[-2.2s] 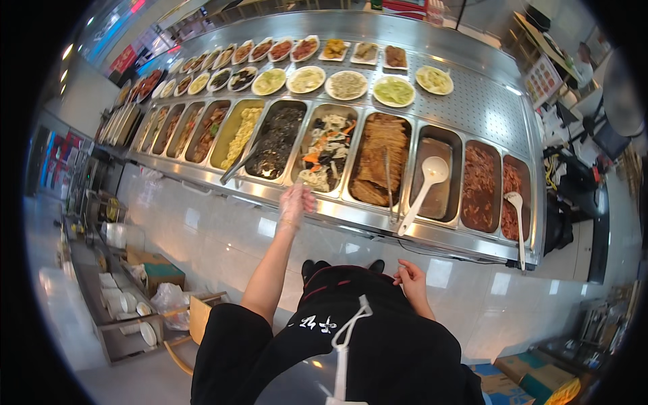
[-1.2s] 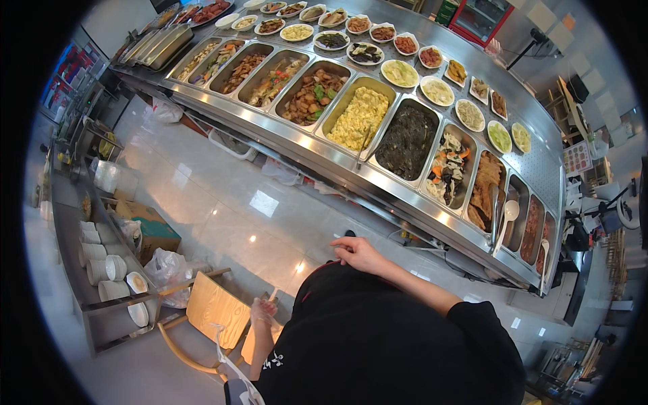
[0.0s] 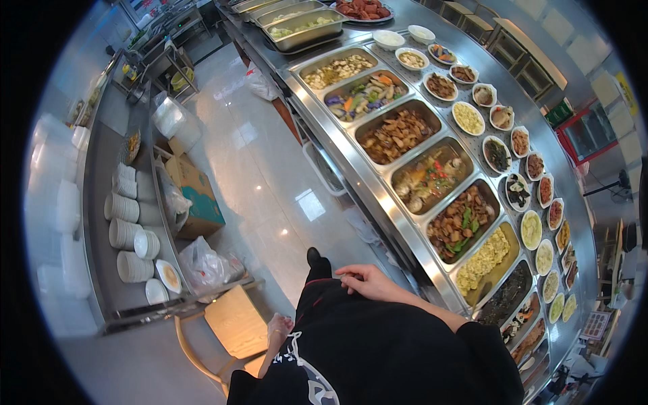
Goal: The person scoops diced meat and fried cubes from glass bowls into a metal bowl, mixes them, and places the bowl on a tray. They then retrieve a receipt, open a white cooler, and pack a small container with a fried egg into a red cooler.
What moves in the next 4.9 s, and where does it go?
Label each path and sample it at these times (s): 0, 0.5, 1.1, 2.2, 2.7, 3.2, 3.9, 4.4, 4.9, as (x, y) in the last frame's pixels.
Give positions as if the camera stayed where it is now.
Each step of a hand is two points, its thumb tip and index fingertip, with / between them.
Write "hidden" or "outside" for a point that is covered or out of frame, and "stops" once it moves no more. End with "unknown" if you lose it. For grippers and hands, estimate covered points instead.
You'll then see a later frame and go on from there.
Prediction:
left hand: (278, 312)/(283, 318) (235, 218)/(241, 224) (231, 227)/(241, 231) (209, 151)/(212, 155) (203, 149)/(208, 151) (195, 146)/(196, 150) (167, 131)/(170, 133) (172, 130)/(176, 131) (160, 129)/(164, 128)
right hand: (343, 279)/(336, 275) (270, 225)/(267, 220) (256, 154)/(255, 156) (218, 100)/(220, 102) (213, 78)/(212, 81) (174, 73)/(173, 75) (155, 75)/(155, 77) (138, 58)/(137, 60) (105, 68)/(105, 70)

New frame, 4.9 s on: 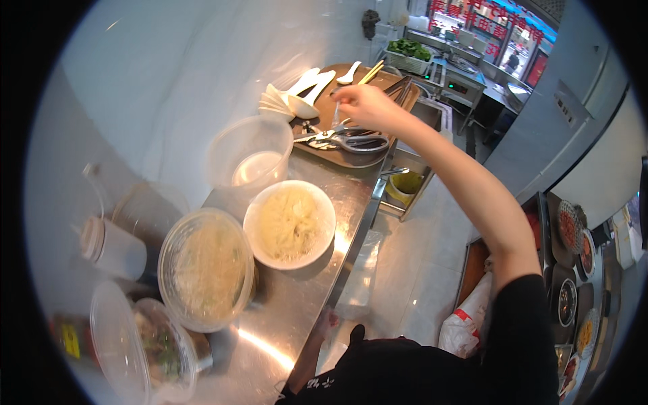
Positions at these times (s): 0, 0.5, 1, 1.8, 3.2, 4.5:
white plastic ladle: (310, 98) (311, 98) (334, 47) (531, 382) (554, 403) outside
left hand: (328, 308)/(333, 314) (314, 323)/(322, 329) (314, 316)/(323, 322) (409, 301)/(406, 308) (547, 258)/(543, 265) (545, 277)/(540, 281)
right hand: (342, 107)/(339, 105) (306, 96)/(320, 92) (328, 48)/(325, 54) (527, 379)/(527, 374) (556, 402)/(555, 403) outside

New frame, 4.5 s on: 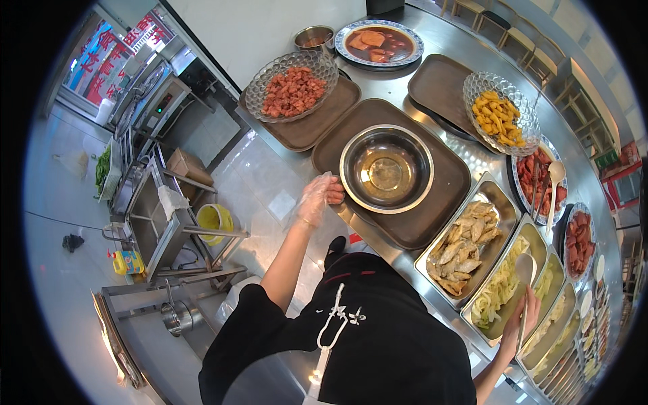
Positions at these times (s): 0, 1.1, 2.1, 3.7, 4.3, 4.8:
white plastic ladle: (526, 292) (532, 304) (393, 107) (344, 122) (406, 156) (382, 123)
glass bowl of diced red meat: (292, 88) (292, 88) (289, 88) (292, 96) (303, 104) (303, 104)
left hand: (328, 176)/(336, 180) (327, 184)/(335, 187) (264, 121)/(270, 121) (272, 127)/(273, 124) stops
right hand: (524, 299)/(530, 288) (531, 311)/(536, 301) (405, 116)/(406, 109) (356, 120)/(351, 120) (412, 165)/(414, 159) (381, 149)/(379, 131)

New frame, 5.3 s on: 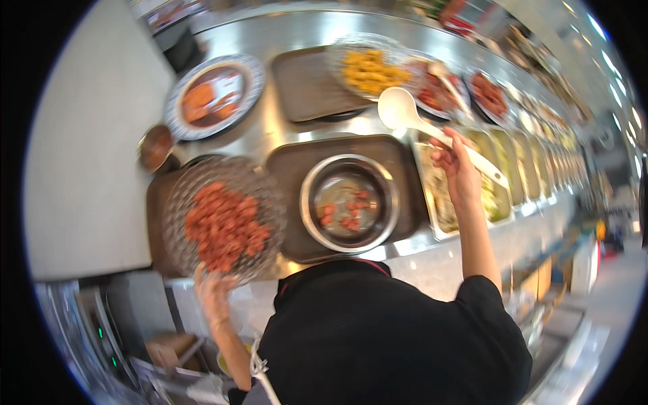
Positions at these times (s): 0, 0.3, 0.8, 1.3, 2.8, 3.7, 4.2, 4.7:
white plastic ladle: (430, 131) (471, 157) (267, 184) (265, 209) (365, 194) (266, 223) (273, 204) (305, 167)
left hand: (214, 275)/(202, 262) (210, 275)/(200, 262) (214, 270)/(205, 261) (208, 261)/(204, 254) (211, 272)/(202, 262) (213, 264)/(204, 256) (216, 266)/(207, 257) (216, 271)/(207, 261)
right hand: (455, 141)/(443, 131) (492, 169)/(482, 157) (276, 195)/(265, 185) (264, 208)/(258, 207) (378, 204)/(368, 195) (269, 230)/(264, 222) (277, 196)/(271, 199) (328, 160)/(316, 159)

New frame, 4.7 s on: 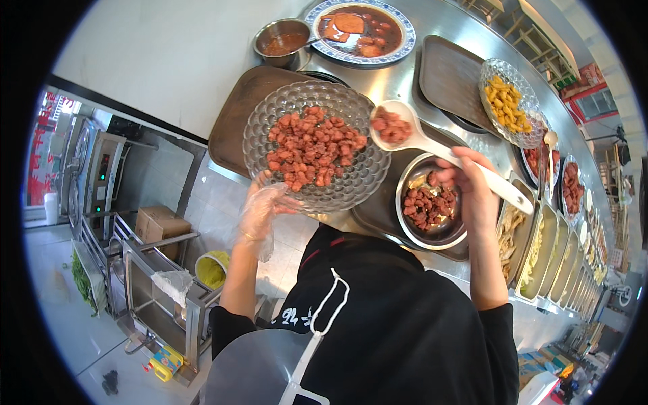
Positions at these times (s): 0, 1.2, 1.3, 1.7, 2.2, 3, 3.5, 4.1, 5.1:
white plastic ladle: (441, 152) (373, 157) (371, 161) (393, 162) (469, 207) (467, 200) (427, 138) (276, 322) (260, 384)
glass bowl of diced red meat: (317, 148) (315, 147) (315, 148) (315, 148) (313, 150) (295, 244) (313, 344) (323, 404) outside
left hand: (281, 186)/(273, 172) (284, 184)/(276, 168) (284, 184)/(276, 169) (278, 189)/(273, 172) (275, 196)/(271, 178) (297, 301)/(281, 284) (339, 345)/(329, 340) (344, 388)/(342, 387) (385, 392)/(381, 392)
right hand: (467, 160)/(454, 151) (374, 168)/(371, 157) (374, 164)/(370, 159) (410, 159)/(398, 157) (472, 220)/(469, 210) (479, 209)/(474, 203) (440, 155)/(430, 142) (277, 332)/(268, 314) (263, 394)/(255, 380)

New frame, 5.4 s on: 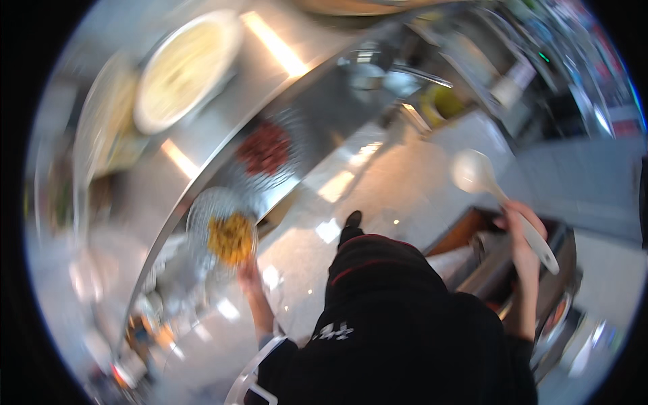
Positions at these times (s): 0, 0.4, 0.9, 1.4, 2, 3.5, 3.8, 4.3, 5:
white plastic ladle: (502, 200) (505, 246) (529, 348) (549, 329) (532, 311) (497, 374) (494, 364) stops
glass bowl of golden fried cubes: (224, 233) (287, 231) (517, 236) (557, 288) (551, 298) (545, 291) stops
left hand: (242, 267)/(242, 256) (280, 268)/(272, 255) (468, 229)/(468, 208) (541, 257)/(542, 249) (554, 258)/(552, 253) (555, 252)/(554, 241) (555, 251)/(556, 237) (550, 263)/(550, 248) (545, 272)/(545, 259)
right hand: (510, 215)/(506, 207) (504, 253)/(502, 245) (524, 358)/(526, 351) (543, 333)/(548, 331) (533, 313)/(534, 307) (492, 373)/(499, 372) (484, 368)/(493, 367) (482, 369)/(491, 366) (491, 366)/(493, 362)

